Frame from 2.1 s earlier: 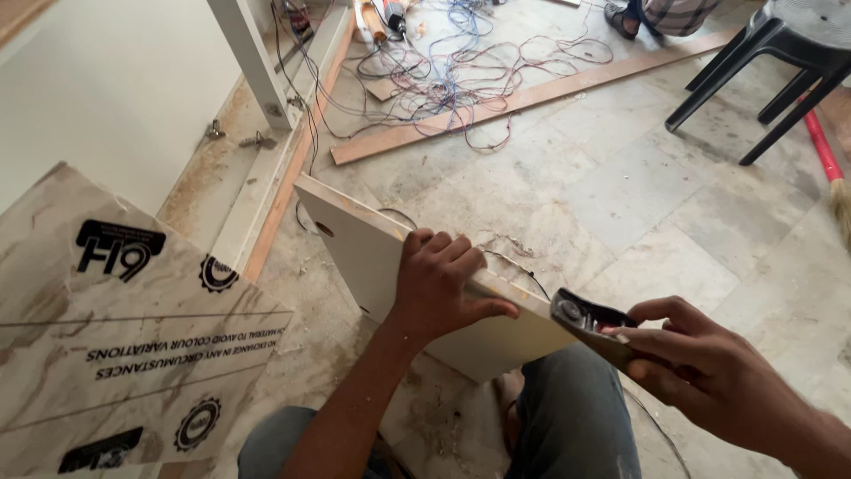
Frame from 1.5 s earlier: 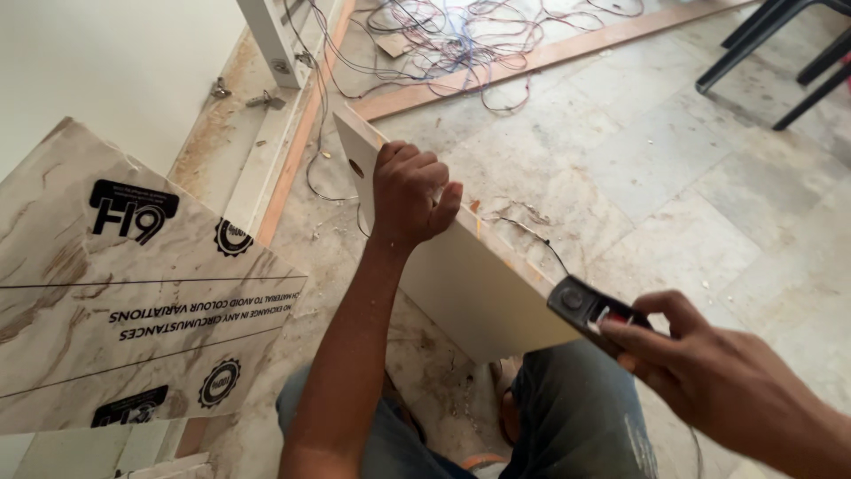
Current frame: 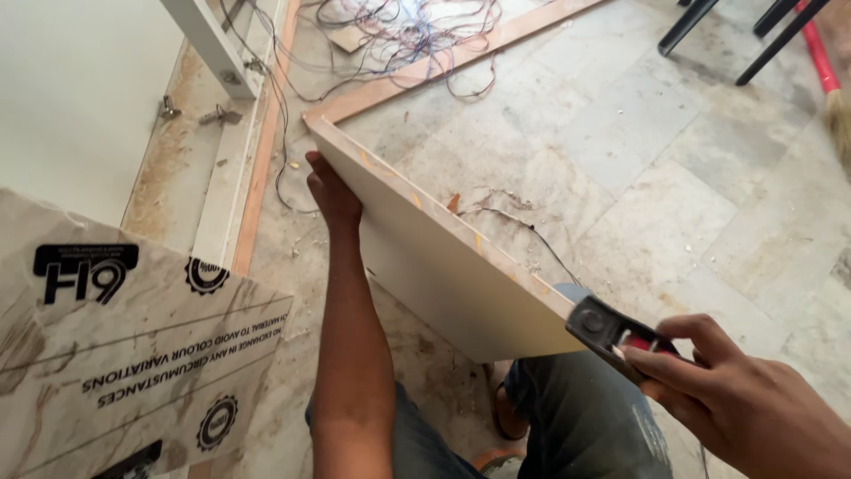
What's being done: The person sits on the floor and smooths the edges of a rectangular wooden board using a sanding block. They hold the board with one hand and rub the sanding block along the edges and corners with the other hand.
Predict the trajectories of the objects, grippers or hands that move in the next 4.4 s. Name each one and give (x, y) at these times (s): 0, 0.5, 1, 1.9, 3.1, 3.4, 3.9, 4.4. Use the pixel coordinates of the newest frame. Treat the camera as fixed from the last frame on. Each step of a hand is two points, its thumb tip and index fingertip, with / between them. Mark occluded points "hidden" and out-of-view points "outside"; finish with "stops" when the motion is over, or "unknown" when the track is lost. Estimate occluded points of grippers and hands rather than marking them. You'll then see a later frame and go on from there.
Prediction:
small black and red hand plane: (621, 342) (624, 326) (503, 277) (357, 190) (318, 178) (458, 262) (306, 187) (263, 156)
marble-patterned board with white back: (432, 259) (422, 272) (416, 282) (434, 286) (440, 287) (433, 293) (454, 307) (449, 283)
left hand: (312, 155)/(352, 168) (286, 174)/(328, 172) (284, 179)/(331, 190) (280, 185)/(326, 198) (275, 185)/(325, 195) (279, 191)/(327, 208) (272, 199)/(324, 210) (276, 192)/(323, 200)
right hand: (637, 385)/(613, 347) (653, 379)/(626, 340) (527, 321)/(510, 295) (373, 219)/(380, 214) (328, 205)/(334, 195) (476, 301)/(465, 274) (311, 216)/(315, 211) (263, 185)/(265, 171)

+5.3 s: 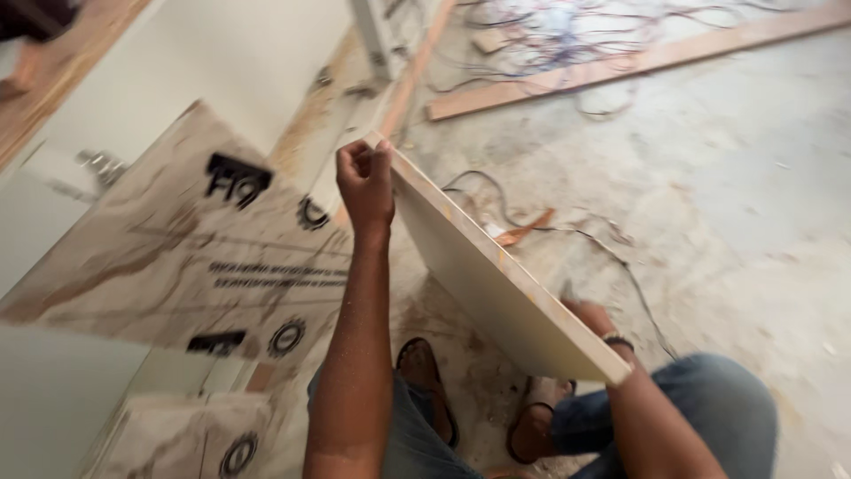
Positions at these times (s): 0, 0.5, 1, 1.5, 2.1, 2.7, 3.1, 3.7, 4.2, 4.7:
marble-patterned board with white back: (485, 279) (474, 275) (485, 262) (438, 297) (454, 195) (329, 242) (317, 244) (286, 280) (311, 276) (205, 383)
left hand: (385, 142)/(372, 146) (339, 157)/(346, 156) (354, 130)/(361, 144) (534, 478)/(448, 374) (414, 332)/(378, 282) (140, 344)/(175, 329) (92, 381)/(130, 358) (64, 421)/(102, 418) (76, 387)/outside (56, 436)/(14, 460)
right hand: (557, 312)/(564, 313) (519, 309)/(531, 306) (521, 242)/(498, 242) (505, 389)/(457, 387) (402, 280)/(390, 242) (394, 164)/(419, 117) (320, 159)/(330, 145) (263, 146)/(259, 151) (259, 192)/(257, 178) (384, 251)/(391, 253)

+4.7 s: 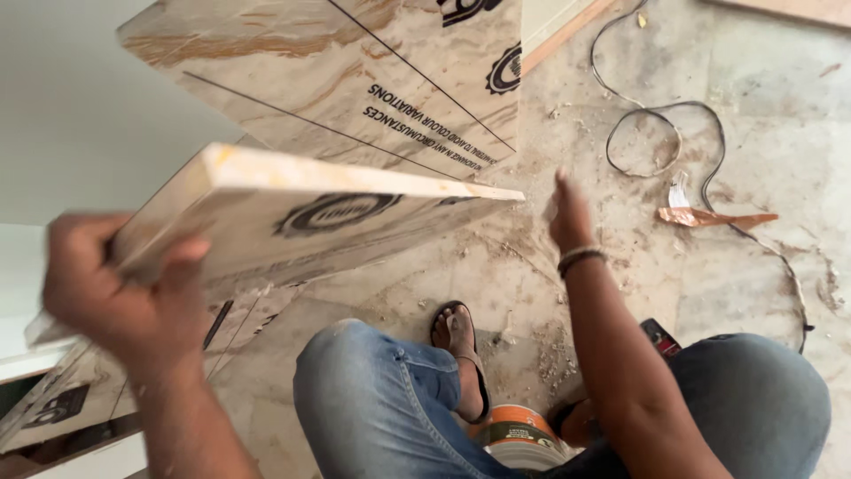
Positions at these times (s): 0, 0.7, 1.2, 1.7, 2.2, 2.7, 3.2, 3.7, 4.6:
marble-patterned board with white back: (326, 226) (282, 281) (392, 196) (445, 149) (398, 100) (398, 102) (382, 95) stops
long marble-patterned board: (146, 366) (146, 366) (146, 366) (146, 366) (146, 366) (146, 366) (146, 366) (139, 365) (278, 405)
left hand: (190, 262)/(139, 253) (157, 346)/(114, 346) (483, 130)/(420, 91) (534, 74)/(482, 25) (290, 21)/outside (294, 57)/outside (219, 237)/(138, 236) (248, 277)/(183, 264) (386, 332)/(363, 324)
right hand: (562, 164)/(559, 165) (501, 191)/(502, 190) (599, 84)/(593, 58) (605, 26)/outside (552, 148)/(569, 98) (592, 236)/(593, 213) (606, 238)/(607, 209) (552, 255)/(554, 232) (455, 315)/(428, 289)

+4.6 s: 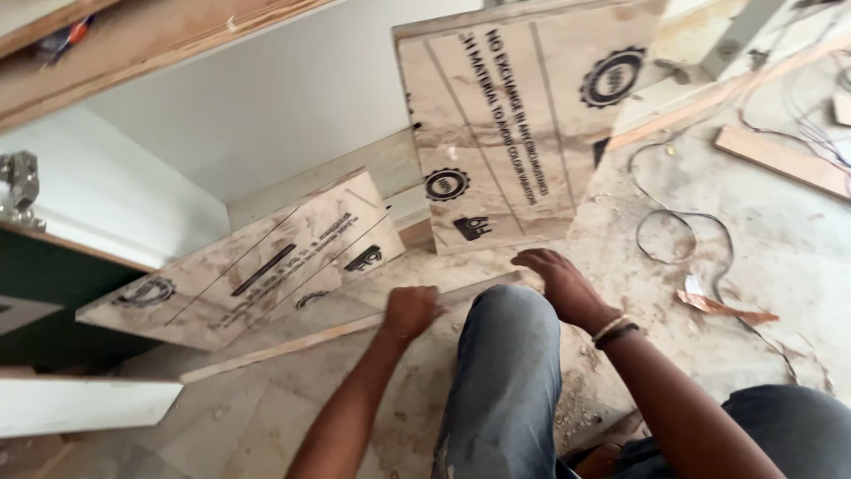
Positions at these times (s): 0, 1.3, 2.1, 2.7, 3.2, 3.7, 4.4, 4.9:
small black and red hand plane: (671, 429) (671, 429) (671, 429) (671, 429) (587, 435) (561, 432) outside outside
long marble-patterned board: (359, 333) (657, 365) (626, 303) (643, 349) (637, 412) (635, 386) (641, 319) (659, 311)
left hand: (447, 313)/(429, 302) (646, 311)/(656, 309) (714, 272)/(668, 276) (752, 322)/(698, 273) (734, 323)/(688, 272) (737, 321)/(694, 273) (729, 315)/(710, 277) (739, 304)/(721, 275)
right hand: (533, 282)/(515, 258) outside (754, 452)/(774, 431) (623, 476)/(639, 452) (612, 424)/(610, 429) (594, 434)/(598, 427) outside outside

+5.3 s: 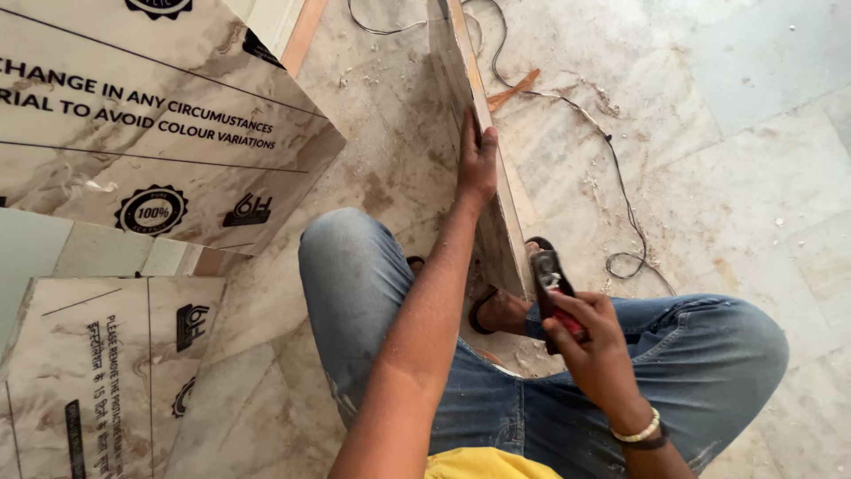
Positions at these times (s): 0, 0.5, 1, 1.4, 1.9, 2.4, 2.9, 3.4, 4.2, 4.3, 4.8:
small black and red hand plane: (556, 295) (531, 364) (519, 319) (468, 126) (487, 180) (478, 91) (490, 108) (515, 117) (546, 135) (549, 141) (516, 98)
long marble-patterned board: (479, 153) (482, 140) (486, 152) (486, 166) (502, 170) (489, 161) (493, 163) (498, 172) (501, 168) (499, 169) (488, 162)
left hand: (492, 127)/(471, 106) (502, 244)/(520, 255) (498, 245)/(532, 245) (497, 247)/(530, 247) (505, 249)/(537, 249) (498, 250)/(530, 247) (505, 249)/(533, 245) (503, 254)/(531, 255) (502, 250)/(533, 251) (503, 253)/(531, 253) (501, 244)/(533, 244)
right hand: (548, 323)/(554, 297) (542, 320)/(546, 294) (545, 328)/(551, 309) (507, 187)/(516, 187) (548, 320)/(554, 305) (494, 138)/(502, 136) (529, 240)/(538, 227) (549, 292)/(554, 276) (559, 313)/(565, 298) (560, 319)/(565, 303) (522, 197)/(528, 189)

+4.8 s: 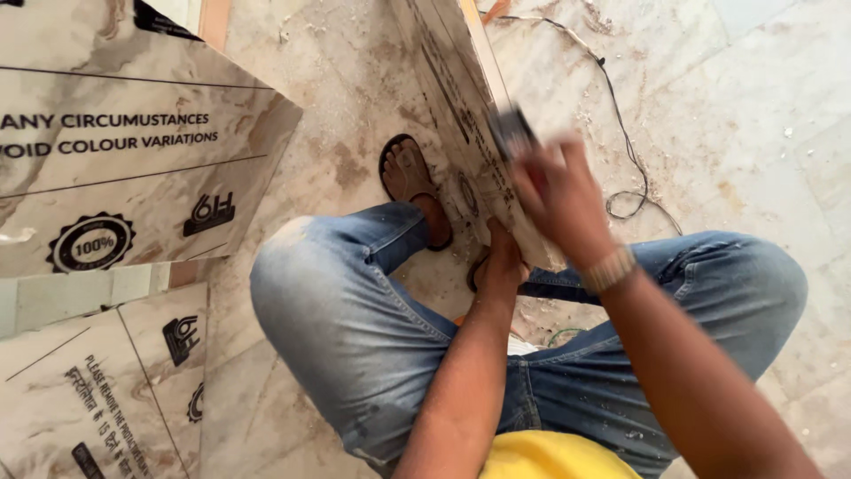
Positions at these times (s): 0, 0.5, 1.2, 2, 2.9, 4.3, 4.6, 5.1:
small black and red hand plane: (519, 144) (506, 104) (517, 163) (516, 121) (487, 44) (515, 95) (553, 222) (504, 74)
right hand: (517, 177)/(522, 164) (500, 138)/(508, 129) (515, 201)/(524, 187) (514, 158)/(521, 151) (484, 85)/(492, 79) (505, 127)/(513, 118) (551, 259)/(553, 237) (497, 106)/(505, 93)

